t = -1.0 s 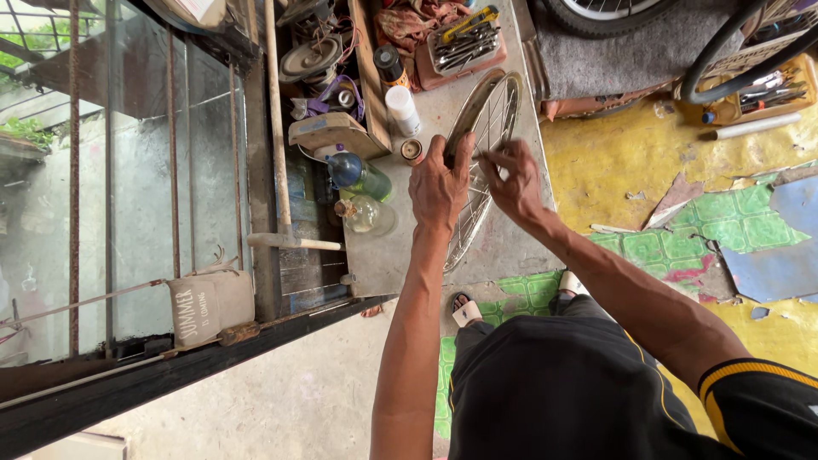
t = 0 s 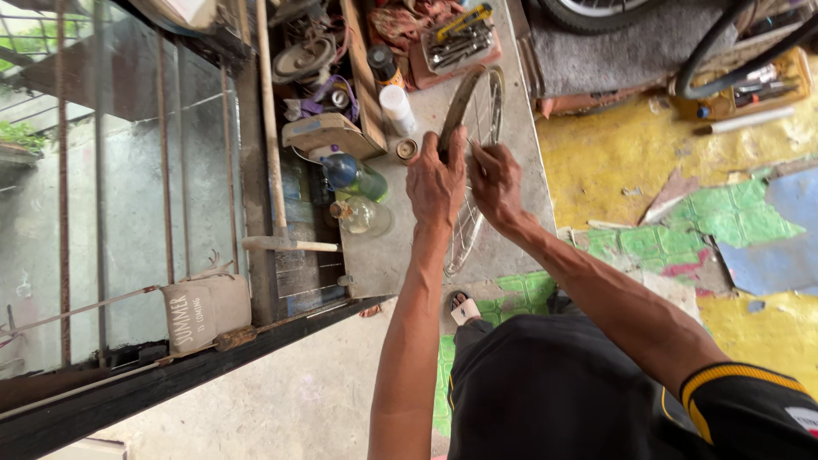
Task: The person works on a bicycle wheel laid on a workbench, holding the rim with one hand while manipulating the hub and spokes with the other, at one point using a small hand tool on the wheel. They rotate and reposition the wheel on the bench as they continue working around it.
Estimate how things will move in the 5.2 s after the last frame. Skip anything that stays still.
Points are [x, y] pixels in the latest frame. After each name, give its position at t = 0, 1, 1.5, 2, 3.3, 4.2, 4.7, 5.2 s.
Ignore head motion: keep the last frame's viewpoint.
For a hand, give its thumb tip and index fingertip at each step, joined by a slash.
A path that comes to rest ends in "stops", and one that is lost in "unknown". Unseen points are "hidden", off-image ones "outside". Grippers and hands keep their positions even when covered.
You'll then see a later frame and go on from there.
spoked metal bicycle wheel: [470, 164] [471, 162] [471, 162] [471, 163] [481, 167] [471, 170] [471, 143] [466, 143]
small hand tool: [476, 149] [471, 140] [472, 140] [472, 143] [489, 121] [478, 122] [455, 174] [444, 179]
left hand: [462, 127]/[444, 149] [463, 124]/[446, 146] [463, 126]/[447, 150] [463, 125]/[448, 148] [479, 138]/[463, 156] [456, 163]/[442, 181] [441, 138]/[433, 158] [429, 129]/[435, 149]
right hand: [470, 156]/[468, 143] [468, 143]/[465, 132] [465, 145]/[462, 132] [470, 148]/[469, 143] [490, 117]/[486, 115] [472, 123]/[477, 122] [456, 175]/[451, 176] [450, 189]/[441, 176]

